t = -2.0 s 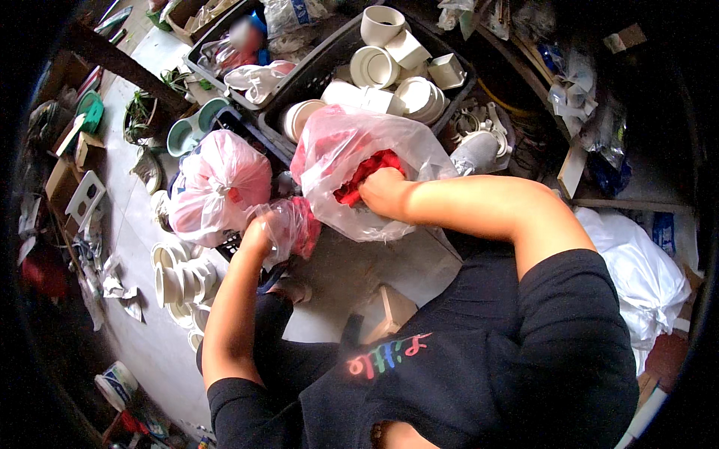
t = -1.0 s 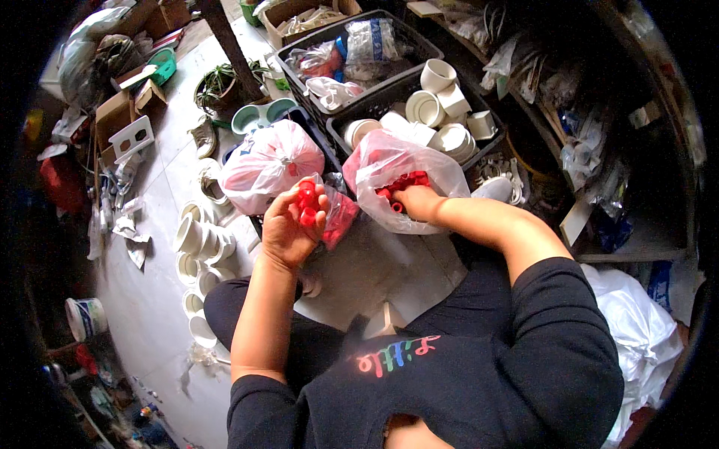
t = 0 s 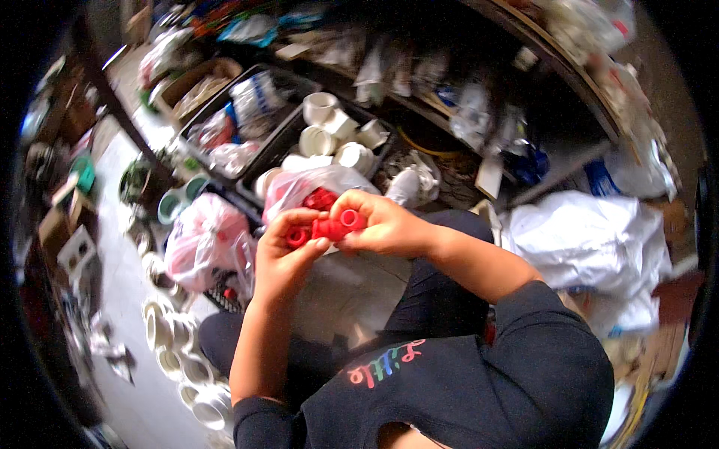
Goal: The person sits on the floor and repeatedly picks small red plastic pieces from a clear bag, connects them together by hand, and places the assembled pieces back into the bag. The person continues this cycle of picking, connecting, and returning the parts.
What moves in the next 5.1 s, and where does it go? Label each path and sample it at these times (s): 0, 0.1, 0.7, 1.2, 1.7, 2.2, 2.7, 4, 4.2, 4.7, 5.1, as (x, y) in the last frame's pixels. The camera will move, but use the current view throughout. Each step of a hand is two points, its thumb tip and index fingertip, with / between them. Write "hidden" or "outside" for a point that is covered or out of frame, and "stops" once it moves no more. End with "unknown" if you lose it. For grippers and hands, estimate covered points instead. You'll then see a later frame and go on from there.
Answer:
bunch of small red plastic fittings: (299, 236) (343, 220) (356, 226) (369, 231) (286, 260) (248, 258) (252, 256) (240, 262) (238, 265) hidden hidden
red plastic pipe fitting: (339, 224) (377, 216) (399, 226) (423, 237) (327, 228) (275, 235) (272, 240) (258, 239) (249, 247) (250, 246) (271, 240)
left hand: (329, 239)/(319, 216) (359, 231)/(349, 207) (414, 232)/(417, 211) (386, 238)/(384, 218) (312, 258)/(298, 235) (258, 250)/(258, 235) (261, 249)/(262, 235) (244, 254)/(250, 239) (240, 254)/(248, 239) (244, 250)/(253, 239) (253, 248)/(263, 239)
right hand: (343, 245)/(334, 223) (369, 237)/(364, 215) (455, 244)/(451, 244) (432, 248)/(431, 239) (327, 238)/(321, 220) (288, 201)/(289, 212) (282, 239)/(271, 227) (256, 233)/(247, 222) (259, 261)/(236, 241) (266, 248)/(247, 236) (277, 252)/(273, 227)

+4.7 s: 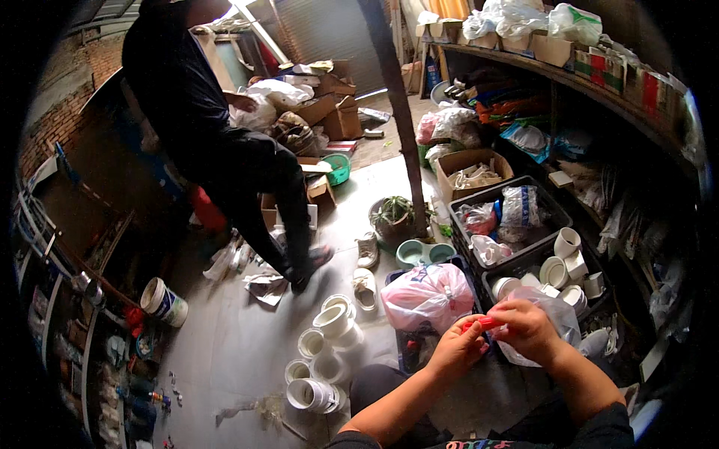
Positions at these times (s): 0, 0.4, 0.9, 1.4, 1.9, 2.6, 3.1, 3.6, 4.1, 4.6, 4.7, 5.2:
bunch of small red plastic fittings: hidden hidden hidden hidden hidden (489, 330) (498, 333) (501, 343) (494, 345) (504, 339) (507, 335) (513, 331)
red plastic pipe fitting: (486, 322) (503, 326) (504, 329) (508, 328) (506, 327) (512, 331) (521, 335) (520, 344) (552, 331) (535, 325) (533, 324) (524, 332)
left hand: (478, 322)/(486, 319) (488, 325)/(495, 323) (489, 327)/(497, 325) (490, 327)/(497, 324) (493, 325)/(499, 324) (499, 329)/(503, 327) (510, 330)/(513, 329) (512, 343)/(513, 340) (493, 324)/(508, 329) (505, 328)/(511, 326) (507, 332)/(511, 328) (513, 337)/(517, 329)
right hand: (500, 330)/(496, 315) (504, 336)/(512, 319) (512, 337)/(511, 317) (511, 336)/(516, 314) (510, 337)/(515, 322) (515, 339)/(523, 329) (521, 343)/(529, 335) (521, 347)/(523, 353) (548, 316)/(548, 321) (538, 323)/(531, 316) (536, 325)/(531, 316) (529, 336)/(528, 324)

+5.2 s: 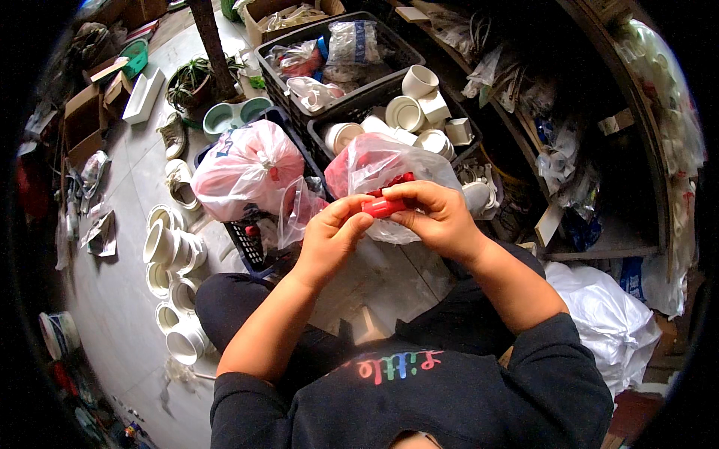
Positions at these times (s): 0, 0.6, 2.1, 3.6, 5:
left hand: (370, 217)/(373, 202) (370, 218)/(371, 197) (364, 207)/(367, 193) (367, 212)/(371, 199) (375, 248)/(378, 223)
right hand: (396, 216)/(390, 198) (390, 214)/(395, 185) (391, 204)/(393, 180) (386, 216)/(388, 189) (395, 192)/(414, 201)

